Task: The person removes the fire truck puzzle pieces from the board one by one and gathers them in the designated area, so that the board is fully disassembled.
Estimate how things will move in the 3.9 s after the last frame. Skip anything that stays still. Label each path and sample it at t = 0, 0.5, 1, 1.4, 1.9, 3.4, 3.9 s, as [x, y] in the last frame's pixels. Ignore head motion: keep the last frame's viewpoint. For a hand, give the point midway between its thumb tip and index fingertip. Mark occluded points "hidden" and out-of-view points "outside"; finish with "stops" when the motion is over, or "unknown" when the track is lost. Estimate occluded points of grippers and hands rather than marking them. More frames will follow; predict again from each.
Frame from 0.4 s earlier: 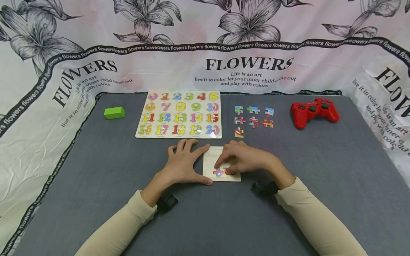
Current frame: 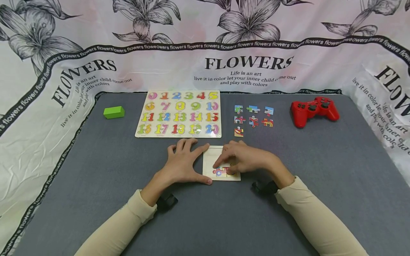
red jigsaw piece with blue wheel: [219, 172] [220, 172] [220, 171] [219, 168] [238, 141] [252, 135] [253, 134]
right hand: [224, 170] [225, 170] [225, 170] [223, 165] [242, 139] [256, 136] [258, 135]

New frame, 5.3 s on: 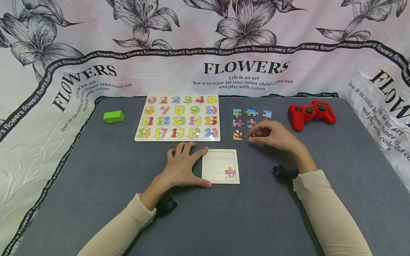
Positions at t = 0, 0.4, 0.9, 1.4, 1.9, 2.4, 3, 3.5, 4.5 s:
right hand: [252, 138] [242, 145] [233, 163] [231, 171] [231, 175] [231, 174] [231, 175] [231, 177] [235, 169]

